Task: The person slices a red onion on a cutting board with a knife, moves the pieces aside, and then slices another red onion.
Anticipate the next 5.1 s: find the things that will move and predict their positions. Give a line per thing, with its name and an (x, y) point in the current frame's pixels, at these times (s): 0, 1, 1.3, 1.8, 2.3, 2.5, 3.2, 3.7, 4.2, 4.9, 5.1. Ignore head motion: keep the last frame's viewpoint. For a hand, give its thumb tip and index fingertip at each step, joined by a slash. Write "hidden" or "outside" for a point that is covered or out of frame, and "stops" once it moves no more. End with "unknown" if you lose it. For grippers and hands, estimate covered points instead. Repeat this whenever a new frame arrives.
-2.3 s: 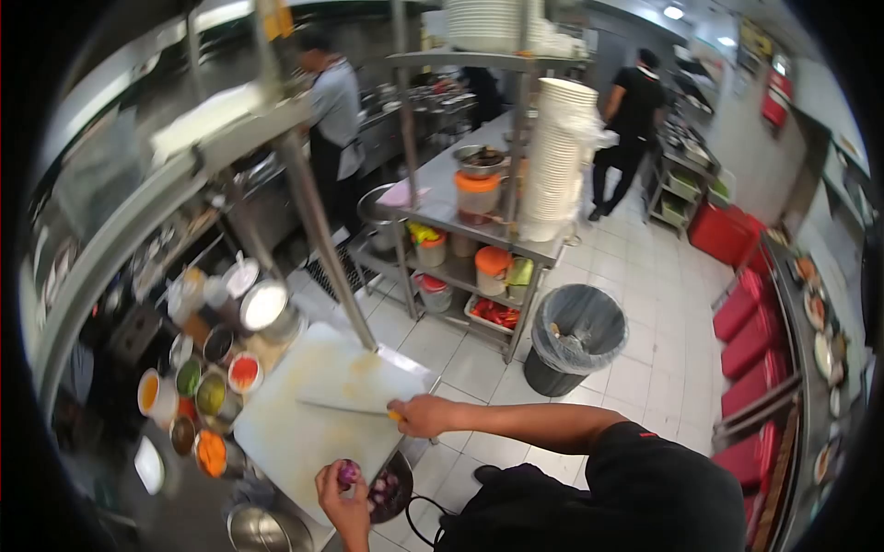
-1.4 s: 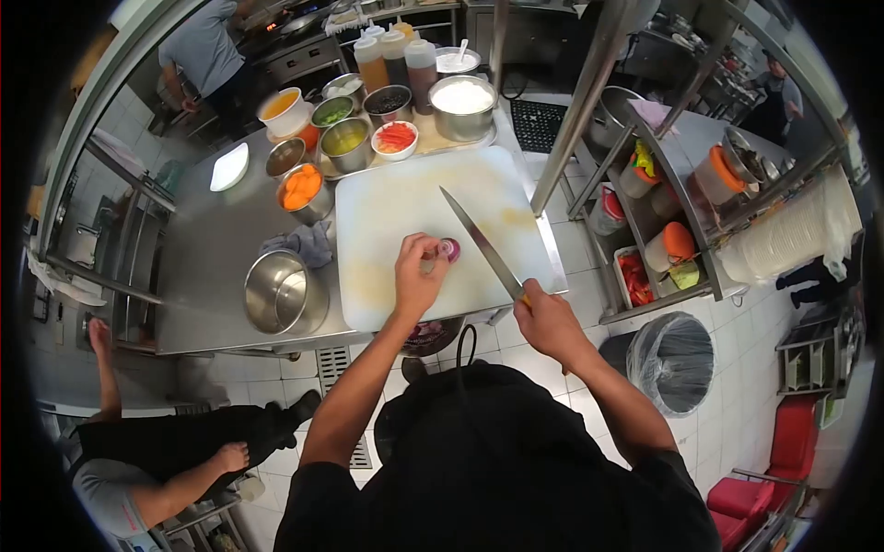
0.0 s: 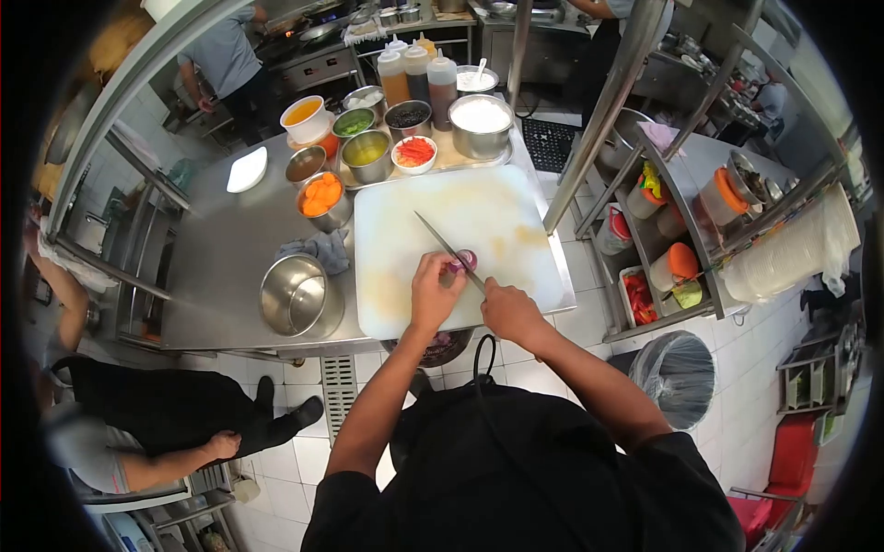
yellow-handled knife: (460, 261) (545, 285) (540, 279) (526, 261) (514, 247) (512, 241) (512, 245) (508, 243) (506, 245) (505, 243) (506, 231)
red onion: (463, 261) (478, 259) (501, 271) (504, 258) stops
left hand: (461, 271)/(450, 257) (482, 267)/(485, 252) (498, 280)/(502, 263) (501, 261)/(499, 251) (499, 256)/(499, 251) (496, 255)/(496, 252) (495, 255)/(495, 252) (495, 254)/(494, 252) (493, 254)/(494, 253) (492, 254)/(493, 253) (492, 254)/(493, 246)
right hand: (488, 303)/(493, 295) (555, 319)/(559, 314) (549, 315)/(555, 304) (533, 287)/(546, 283) (522, 275)/(531, 271) (521, 271)/(527, 265) (516, 274)/(522, 267) (514, 276)/(522, 255) (511, 271)/(521, 267) (507, 283)/(506, 258) (512, 274)/(513, 265)

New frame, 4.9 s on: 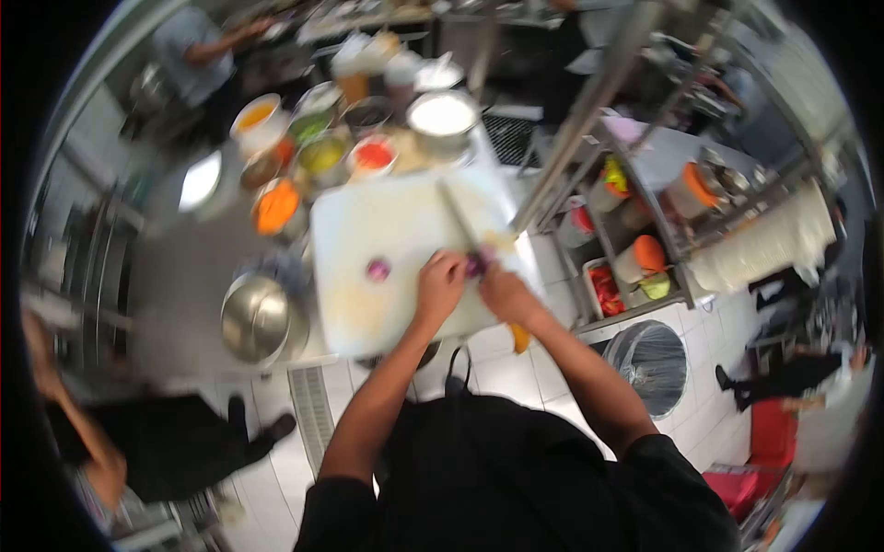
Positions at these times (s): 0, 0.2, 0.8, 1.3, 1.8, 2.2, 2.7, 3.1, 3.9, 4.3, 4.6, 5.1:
yellow-handled knife: (472, 248) (474, 238) (476, 247) (478, 258) (473, 261) (468, 260) (472, 263) (472, 264) (475, 265) (476, 269) (466, 261) (470, 267)
red onion: (475, 264) (463, 264) (445, 271) (467, 271) (471, 272) (472, 271) (470, 272) (470, 272) (469, 271) (467, 274) (470, 269) (485, 256)
left hand: (461, 263)/(461, 261) (461, 262)/(461, 253) (450, 266)/(450, 267) (463, 268)/(463, 268) (465, 272)/(465, 270) (464, 269)/(465, 269) (464, 269)/(465, 269) (462, 271)/(463, 270) (463, 270)/(465, 269) (463, 270)/(466, 270) (463, 268)/(463, 267) (421, 274)/(416, 262)
right hand: (477, 291)/(474, 263) (483, 283)/(483, 272) (484, 285)/(488, 263) (489, 292)/(493, 262) (480, 286)/(490, 282) (478, 284)/(489, 281) (481, 287)/(491, 287) (482, 289)/(490, 287) (486, 292)/(495, 288) (487, 298)/(497, 296) (475, 292)/(486, 285) (477, 294)/(486, 289)

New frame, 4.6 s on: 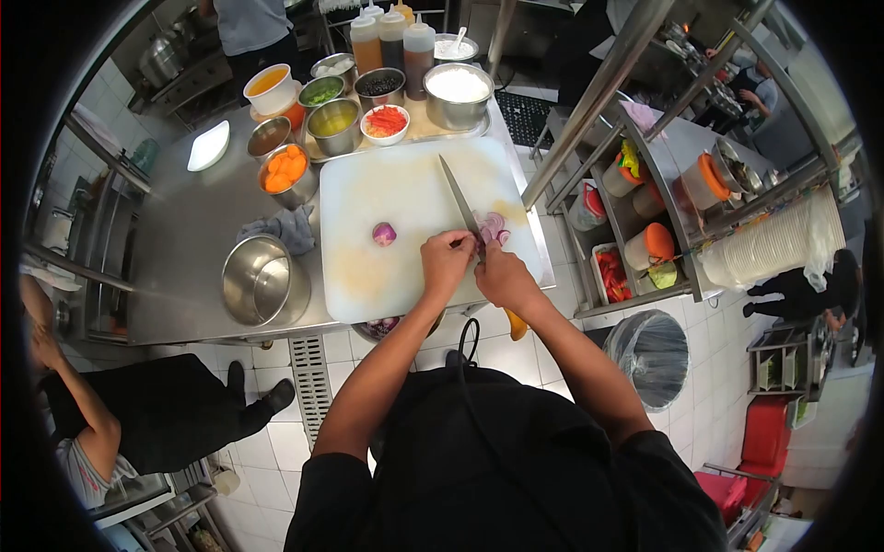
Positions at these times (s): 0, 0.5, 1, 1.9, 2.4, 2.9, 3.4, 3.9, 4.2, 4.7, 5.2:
red onion: (478, 240) (492, 228) stops
red onion half: (383, 233) (383, 233) (454, 239) (463, 238) (460, 240) stops
left hand: (470, 237)/(471, 236) (427, 241)/(423, 229) (454, 245)/(451, 232) (454, 244)/(454, 238) (452, 244)/(452, 239) (449, 240)/(450, 235) (450, 241)/(452, 235) (451, 239)/(454, 243) (454, 241)/(458, 244) stops
right hand: (482, 262)/(493, 256) (484, 263)/(493, 259) (493, 270)/(504, 266) (474, 254)/(484, 246) (474, 257)/(479, 245) (471, 259)/(479, 246) (471, 256)/(481, 249) (479, 257)/(487, 250) (482, 260)/(490, 258) (473, 253)/(480, 245) (467, 253)/(475, 241)

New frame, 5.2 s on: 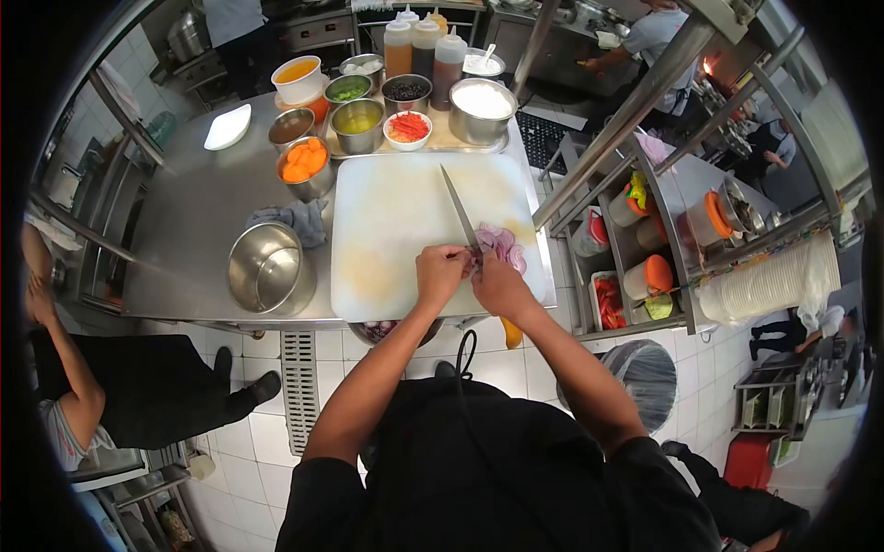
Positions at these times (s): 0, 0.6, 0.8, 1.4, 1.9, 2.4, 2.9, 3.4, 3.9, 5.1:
yellow-handled knife: (472, 241) (470, 240) (475, 243) (473, 241) (473, 243) (476, 239) (480, 239) (476, 225) (480, 223) (492, 226)
red onion: hidden hidden hidden hidden hidden hidden hidden hidden (363, 365) (474, 241)
left hand: (469, 252)/(471, 257) (468, 251)/(469, 253) (468, 252)/(469, 255) (467, 253)/(468, 256) (466, 252)/(469, 254) (452, 309)/(455, 307) (379, 333)/(375, 331) (385, 321)/(375, 307) (374, 371)/(365, 351) (479, 237)/(476, 226)
right hand: (477, 265)/(484, 255) (477, 266)/(484, 256) (482, 270)/(487, 264) (480, 267)/(486, 261) (481, 276)/(486, 264) (481, 271)/(489, 267) (482, 269)/(489, 271) (484, 264)/(490, 245) (488, 270)/(498, 254) (499, 279)/(504, 258)

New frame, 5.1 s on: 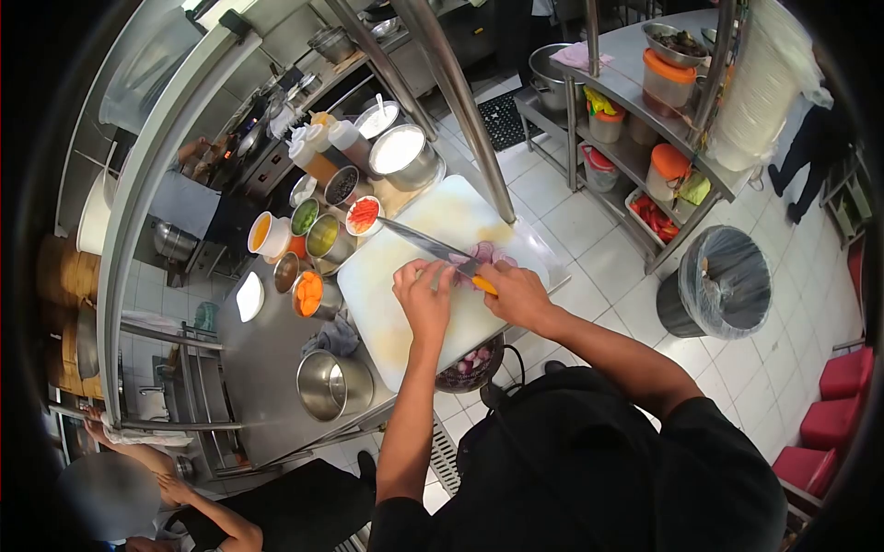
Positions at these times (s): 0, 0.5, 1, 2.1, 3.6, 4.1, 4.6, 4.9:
yellow-handled knife: (453, 257) (448, 283) (454, 290) (431, 300) (470, 304) (462, 287) (450, 280) (448, 279)
red onion: (445, 280) (438, 315) (430, 310) (422, 307) (421, 318) (436, 299) stops
left hand: (449, 273)/(441, 266) (438, 251)/(432, 244) (442, 319)/(426, 305) (435, 314)/(421, 307) (434, 326)/(423, 311) (446, 300)/(438, 292) (445, 301)/(441, 295) (439, 300)/(435, 294)
right hand: (490, 294)/(482, 275) (477, 311)/(468, 289) (478, 317)/(479, 299) (463, 322)/(466, 308) (495, 327)/(507, 318) (484, 310)/(492, 295) (471, 305)/(477, 290) (465, 304)/(472, 287)

